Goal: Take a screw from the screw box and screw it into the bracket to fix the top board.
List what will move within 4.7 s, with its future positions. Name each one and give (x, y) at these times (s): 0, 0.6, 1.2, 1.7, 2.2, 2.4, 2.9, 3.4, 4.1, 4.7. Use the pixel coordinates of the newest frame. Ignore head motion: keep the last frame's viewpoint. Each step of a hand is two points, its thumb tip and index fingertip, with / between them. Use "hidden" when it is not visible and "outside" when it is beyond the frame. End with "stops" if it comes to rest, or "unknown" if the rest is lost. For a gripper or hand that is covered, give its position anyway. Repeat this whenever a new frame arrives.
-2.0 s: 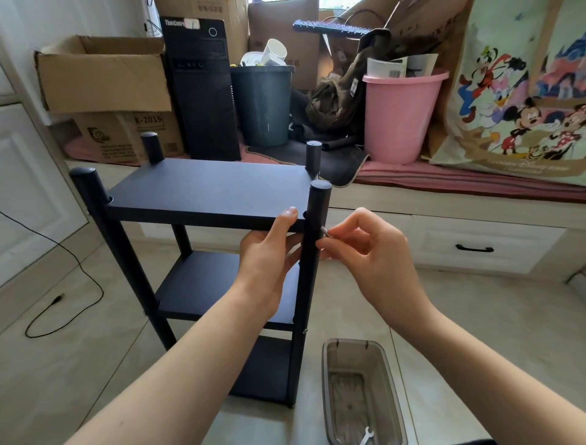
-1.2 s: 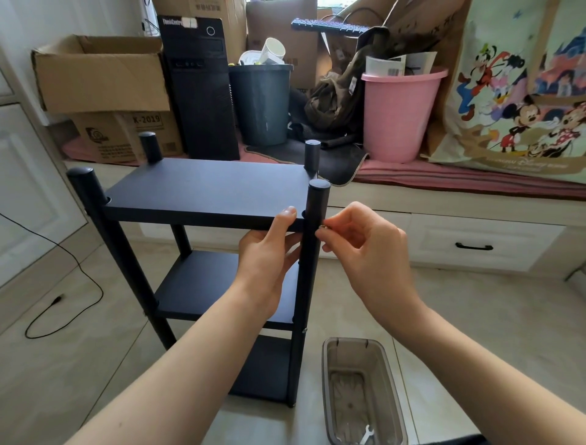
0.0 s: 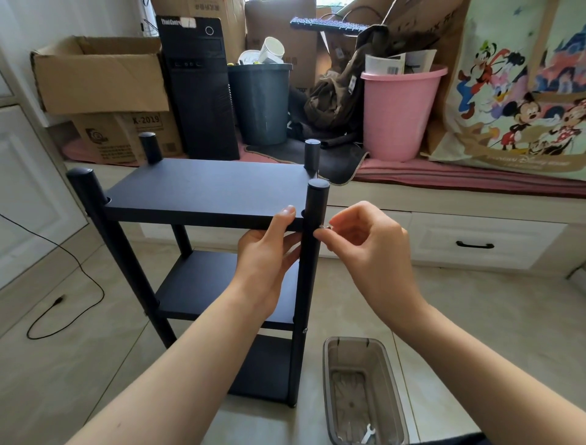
black three-tier shelf rack: (223, 275) (222, 276) (221, 278) (222, 277) (222, 278) (224, 278) (227, 278) (231, 276) (257, 272) (272, 271)
left hand: (290, 209)/(301, 216) (291, 209)/(302, 218) (292, 211)/(303, 218) (291, 209)/(303, 215) (304, 221)/(283, 195) (315, 223)/(289, 195) (327, 223)/(294, 201) (321, 219)/(290, 202) (318, 216)/(288, 206) (324, 215)/(293, 207)
right hand: (314, 229)/(329, 228) (318, 234)/(325, 232) (321, 230)/(325, 233) (317, 228)/(323, 208) (319, 228)/(324, 223) (321, 231)/(321, 230) (325, 224)/(323, 231) (344, 255)/(336, 249) (346, 417)/(347, 412) (362, 430)/(352, 420)

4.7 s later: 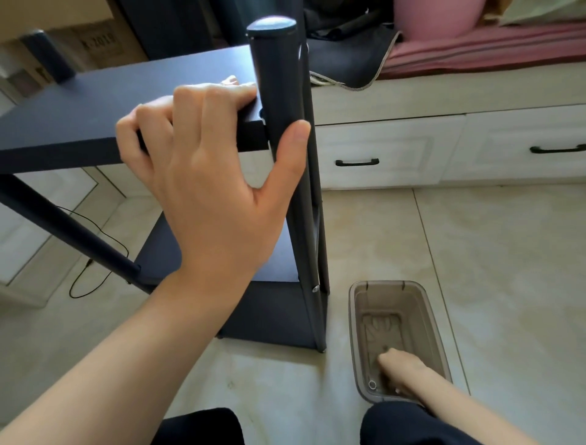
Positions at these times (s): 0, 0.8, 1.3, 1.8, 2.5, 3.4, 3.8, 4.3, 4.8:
black three-tier shelf rack: (220, 229) (221, 229) (185, 242) (183, 250) (111, 247) outside outside (77, 318) (110, 331)
left hand: (291, 111)/(249, 112) (292, 110)/(251, 110) (302, 127)/(246, 109) (291, 148)/(232, 131) (43, 63)/(33, 86) outside outside outside outside
right hand: (398, 375)/(387, 363) (393, 350)/(386, 351) (363, 282)/(359, 286) (322, 218)/(308, 232) (199, 169)/(191, 187) outside outside (34, 284)/(46, 284) (56, 332)/(72, 326)

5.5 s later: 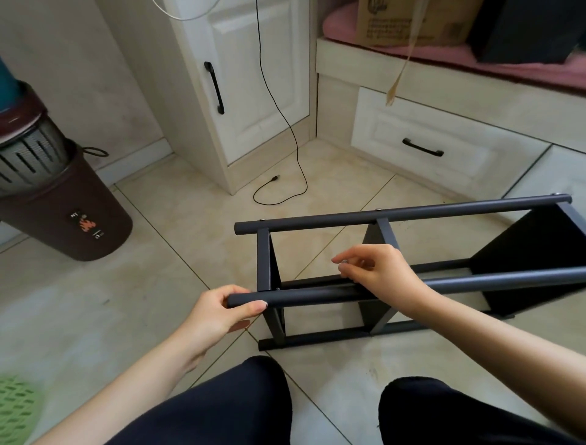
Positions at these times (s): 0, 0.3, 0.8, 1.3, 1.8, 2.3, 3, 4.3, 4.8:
black three-tier shelf rack: (380, 277) (380, 277) (378, 272) (375, 270) (379, 286) (378, 287) (376, 291) (376, 280) (368, 274)
silver screw: hidden hidden (265, 293) (265, 297) (267, 332) (267, 334) (259, 331) (269, 335) (268, 336)
left hand: (263, 306)/(258, 299) (266, 305)/(256, 284) (273, 303)/(261, 259) (273, 306)/(251, 286) (277, 341)/(254, 319) (250, 272)/(251, 291) (233, 266)/(235, 297) (278, 336)/(275, 300) (278, 335)/(274, 301)
right hand: (340, 265)/(332, 260) (342, 262)/(332, 262) (313, 209)/(319, 211) (304, 195)/(310, 205) (303, 228)/(303, 225) (276, 224)/(278, 223) (269, 223)/(281, 226) (262, 226)/(272, 225) (292, 255)/(294, 266)

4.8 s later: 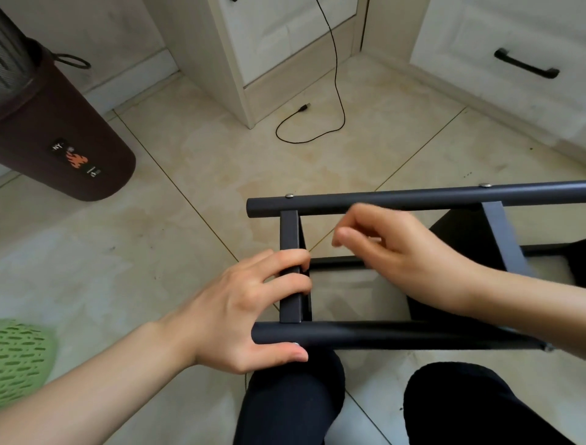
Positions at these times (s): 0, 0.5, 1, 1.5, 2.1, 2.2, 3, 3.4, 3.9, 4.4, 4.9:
black three-tier shelf rack: (462, 271) (456, 263) (457, 258) stops
left hand: (310, 347)/(304, 289) (312, 347)/(308, 283) (314, 346)/(314, 282) (316, 340)/(307, 288) (316, 338)/(309, 286) (315, 339)/(310, 287) (315, 343)/(310, 288) (314, 342)/(311, 287) (316, 344)/(312, 287) (314, 344)/(309, 289) (313, 342)/(308, 290)
right hand: (337, 229)/(337, 245) (308, 307)/(307, 308) (297, 307)/(289, 309) (293, 309)/(301, 315) (292, 310)/(307, 318) (292, 309)/(307, 320) (295, 313)/(297, 322) (294, 315)/(310, 319) (298, 312)/(301, 314) (292, 311)/(306, 320) (290, 314)/(299, 320)

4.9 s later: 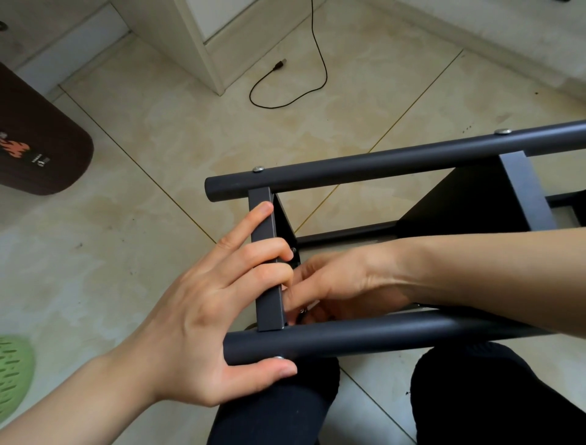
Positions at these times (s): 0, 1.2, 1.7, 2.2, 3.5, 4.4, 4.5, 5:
black three-tier shelf rack: (469, 230) (469, 230) (469, 230) (469, 230) (468, 230) (469, 230) (469, 230) (482, 234)
right hand: (272, 313)/(281, 323) (279, 312)/(284, 323) (274, 315)/(283, 326) (275, 313)/(285, 326) (275, 314)/(285, 325) (277, 314)/(301, 326) (276, 313)/(305, 325) (286, 307)/(284, 328)

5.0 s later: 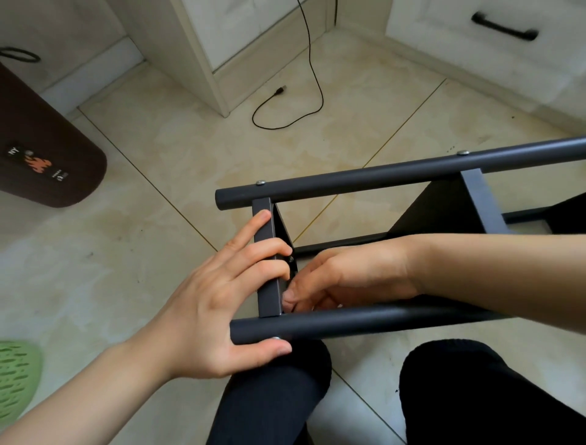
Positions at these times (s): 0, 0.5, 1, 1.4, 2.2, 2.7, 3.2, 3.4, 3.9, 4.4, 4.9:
black three-tier shelf rack: (444, 237) (478, 265) (467, 257) (480, 248) hidden hidden hidden hidden hidden hidden hidden
silver screw: (276, 338) (277, 321) (278, 306) (279, 290) hidden hidden hidden hidden hidden hidden hidden
left hand: (294, 338)/(288, 280) (293, 351)/(267, 246) (307, 331)/(278, 277) (305, 306)/(281, 272) unknown
right hand: (282, 301)/(281, 320) (342, 331)/(327, 307) (349, 312)/(330, 291) (354, 300)/(333, 276) unknown

